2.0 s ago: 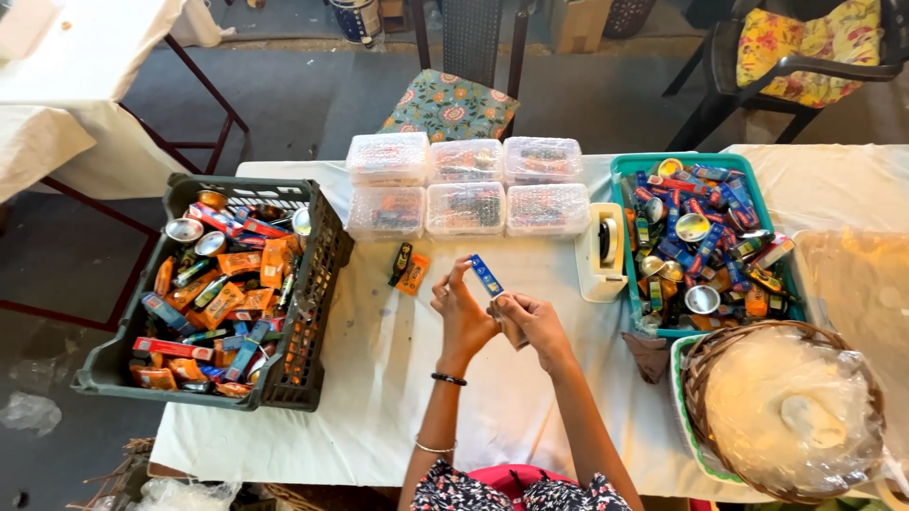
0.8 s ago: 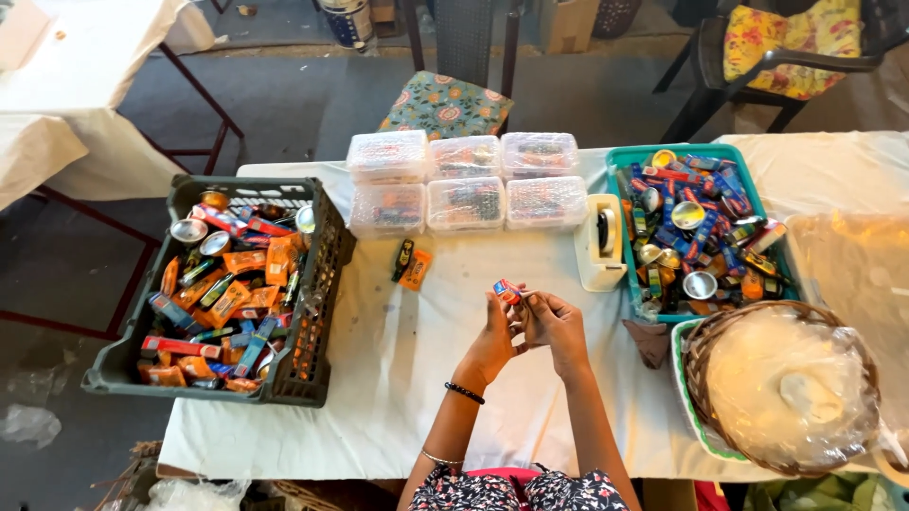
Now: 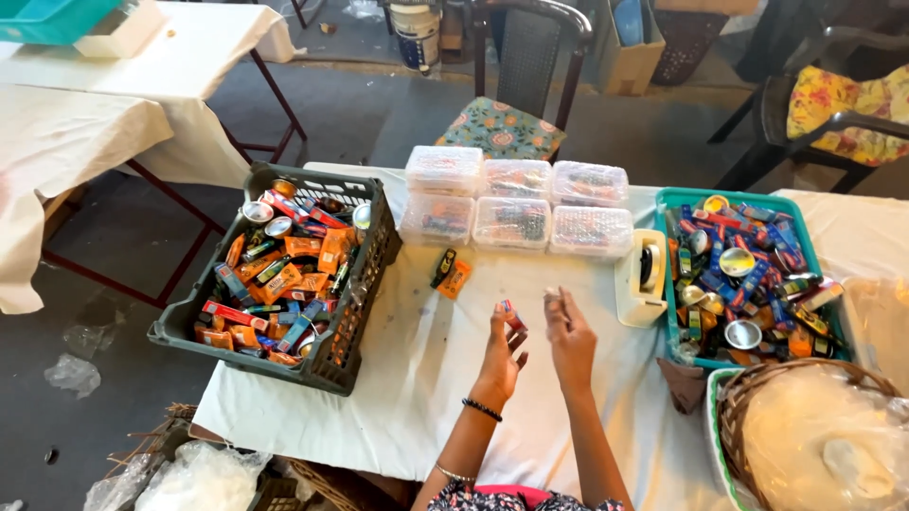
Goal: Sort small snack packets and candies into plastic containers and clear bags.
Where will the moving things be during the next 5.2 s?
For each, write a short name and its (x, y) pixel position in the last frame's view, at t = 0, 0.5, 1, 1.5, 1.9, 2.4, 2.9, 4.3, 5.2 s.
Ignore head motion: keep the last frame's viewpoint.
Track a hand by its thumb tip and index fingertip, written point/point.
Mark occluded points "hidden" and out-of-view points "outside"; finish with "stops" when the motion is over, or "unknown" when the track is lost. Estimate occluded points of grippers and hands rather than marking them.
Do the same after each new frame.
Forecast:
red and blue toothpaste box: (511, 318) (511, 327) (499, 337) (528, 336) (519, 319) (520, 321) (535, 320) (498, 315) (482, 335)
small brown wiping cloth: (558, 305) (520, 321) (515, 330) (554, 348) (558, 340) (562, 332) (567, 323) (523, 322) (476, 326)
left hand: (495, 310)/(511, 314) (508, 324)/(492, 314) (504, 336)/(476, 320) (551, 345)/(500, 320) (492, 316)/(529, 310) (508, 317)/(520, 317) (505, 313)/(537, 313) (468, 318)/(498, 315) (473, 315)/(489, 307)
right hand: (548, 304)/(549, 295) (528, 325)/(522, 312) (525, 332)/(519, 322) (562, 340)/(551, 326) (512, 345)/(505, 314) (522, 329)/(519, 305) (567, 331)/(572, 308) (516, 332)/(517, 308) (486, 329)/(478, 328)

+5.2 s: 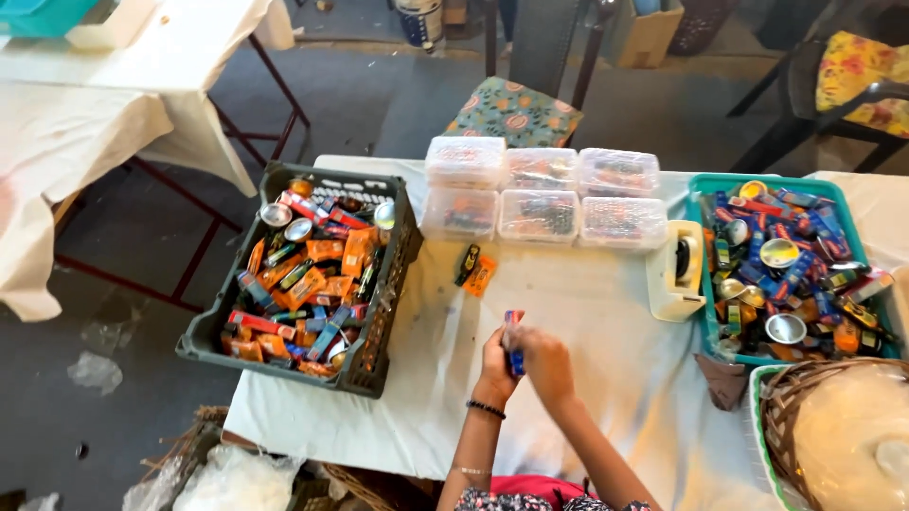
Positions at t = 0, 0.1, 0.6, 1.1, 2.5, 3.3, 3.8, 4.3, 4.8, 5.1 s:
red and blue toothpaste box: (514, 343) (523, 350) (516, 337) (539, 345) (499, 332) (513, 338) (529, 339) (503, 328) (529, 340) (509, 329)
small brown wiping cloth: (511, 338) (520, 320) hidden hidden (513, 375) (512, 348) (514, 359) (517, 371) (524, 314) (518, 377)
left hand: (504, 322)/(521, 314) (515, 324)/(530, 324) (504, 325)/(514, 318) (525, 311)/(542, 299) (484, 309)/(495, 297) (501, 316)/(516, 305) (521, 317)/(532, 318) (483, 307)/(498, 310) (514, 311)/(530, 304) (491, 309)/(502, 297)
right hand: (522, 341)/(513, 339) (527, 320)/(523, 323) (539, 378)/(513, 370) (538, 318)/(531, 314) (524, 376)/(506, 364) (527, 355)/(518, 336) (525, 340)/(517, 331) (509, 376)/(511, 365) (537, 320)/(529, 311) (518, 386)/(510, 377)

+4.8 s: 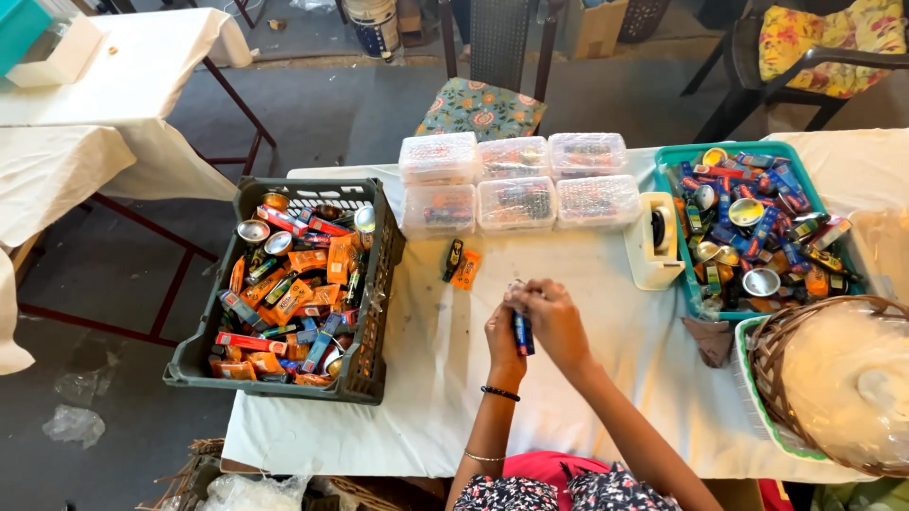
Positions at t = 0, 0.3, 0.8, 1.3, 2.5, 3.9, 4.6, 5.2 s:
red and blue toothpaste box: (521, 324) (500, 315) (513, 321) (529, 327) (493, 324) (516, 332) (498, 319) (499, 327)
small brown wiping cloth: (514, 297) (517, 359) (514, 314) (525, 312) (505, 335) (512, 316) (509, 354) (514, 379)
left hand: (503, 296)/(517, 288) (480, 297)/(489, 285) (491, 299)/(505, 285) (494, 305)/(529, 304) (481, 307)/(493, 295) (504, 313)/(508, 290) (484, 307)/(495, 292) (490, 305)/(499, 288)
right hand: (528, 300)/(519, 293) (518, 368)/(509, 360) (519, 316)/(516, 308) (533, 313)/(526, 306) (509, 335)/(502, 327) (520, 324)/(509, 317) (522, 358)/(504, 347) (525, 387)/(502, 380)

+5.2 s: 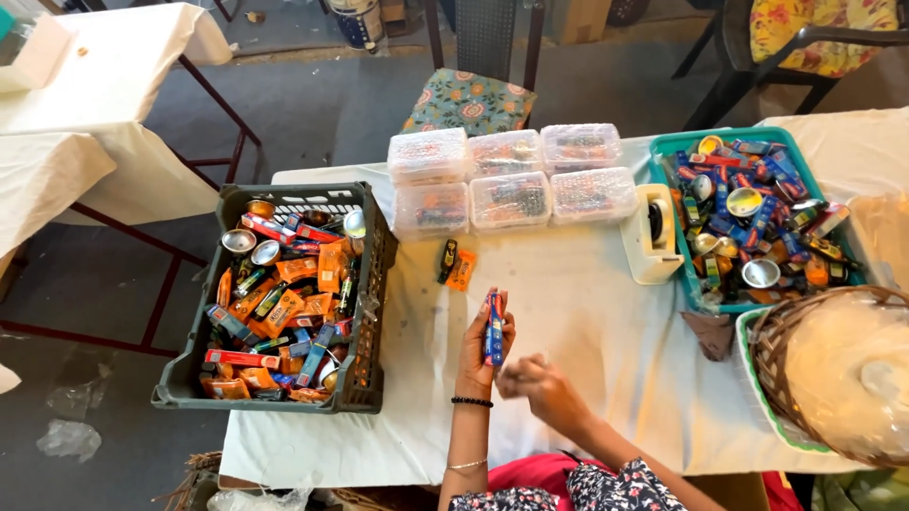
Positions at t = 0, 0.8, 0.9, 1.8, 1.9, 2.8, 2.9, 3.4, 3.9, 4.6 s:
red and blue toothpaste box: (494, 328) (514, 330) (517, 332) (527, 325) (525, 331) (548, 311) (557, 315) (602, 339) (660, 343) (660, 343)
small brown wiping cloth: (511, 380) (527, 371) (521, 375) (522, 351) (537, 324) (561, 345) (564, 347) (574, 355) (599, 363) (533, 321)
orange packet: (462, 270) (462, 270) (462, 270) (462, 270) (462, 270) (462, 270) (462, 270) (462, 270) (458, 258) (527, 305)
left hand: (484, 306)/(494, 288) (498, 310)/(501, 287) (505, 311)/(514, 296) (517, 317)/(537, 304) (518, 319)/(536, 306) (552, 324)/(545, 291) (559, 330)/(555, 292) (567, 349)/(564, 324) (485, 303)/(464, 274) (547, 366)/(530, 329)
right hand: (522, 388)/(499, 382) (536, 374)/(520, 366) (535, 381)/(521, 375) (543, 358)/(521, 349) (550, 332)/(533, 321) (550, 328)/(528, 335) (555, 331)/(531, 340) (593, 331)/(575, 329) (606, 347)/(596, 347) (534, 329)/(525, 320)

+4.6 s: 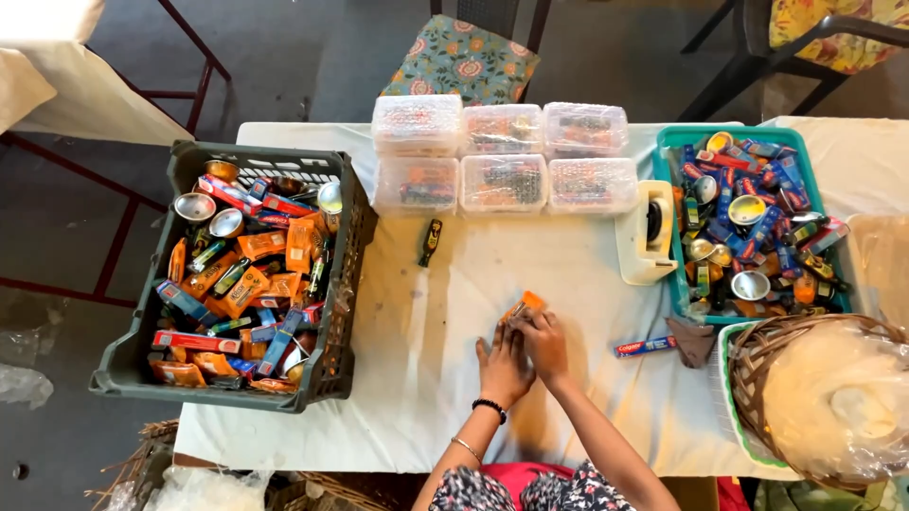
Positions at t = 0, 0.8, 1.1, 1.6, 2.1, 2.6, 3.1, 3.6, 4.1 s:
small brown wiping cloth: (523, 321) (545, 284) (513, 317) (536, 294) (573, 338) (581, 340) (584, 347) (588, 351) (554, 314)
orange packet: (521, 311) (527, 307) (528, 304) (533, 308) (540, 317) (569, 320) (569, 313) stops
left hand: (530, 363)/(517, 325) (538, 366)/(516, 326) (535, 368)/(514, 330) (539, 367)/(521, 329) (523, 328)/(503, 299) (537, 346)/(540, 323) (549, 323)/(551, 296) (559, 333)/(569, 305) (555, 359)/(551, 331)
right hand: (523, 329)/(514, 320) (539, 289)/(532, 278) (518, 322)/(505, 314) (538, 296)/(530, 286) (573, 343)/(574, 327) (579, 345)/(577, 331) (586, 352)/(581, 336) (588, 353)/(583, 339) (553, 312)/(551, 302)

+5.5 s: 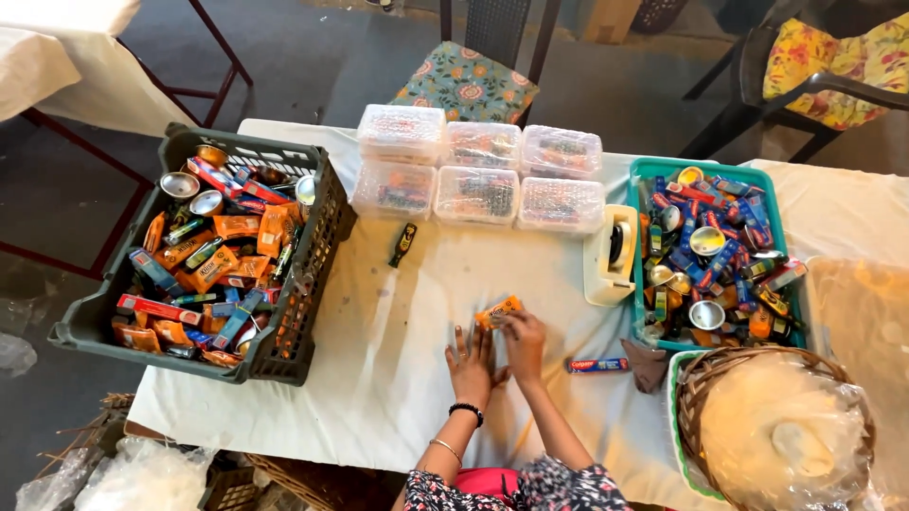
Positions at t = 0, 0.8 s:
small brown wiping cloth: (503, 321) (537, 336)
left hand: (511, 369)/(485, 325) (490, 329)/(483, 310)
right hand: (506, 324)/(506, 319) (534, 330)/(538, 326)

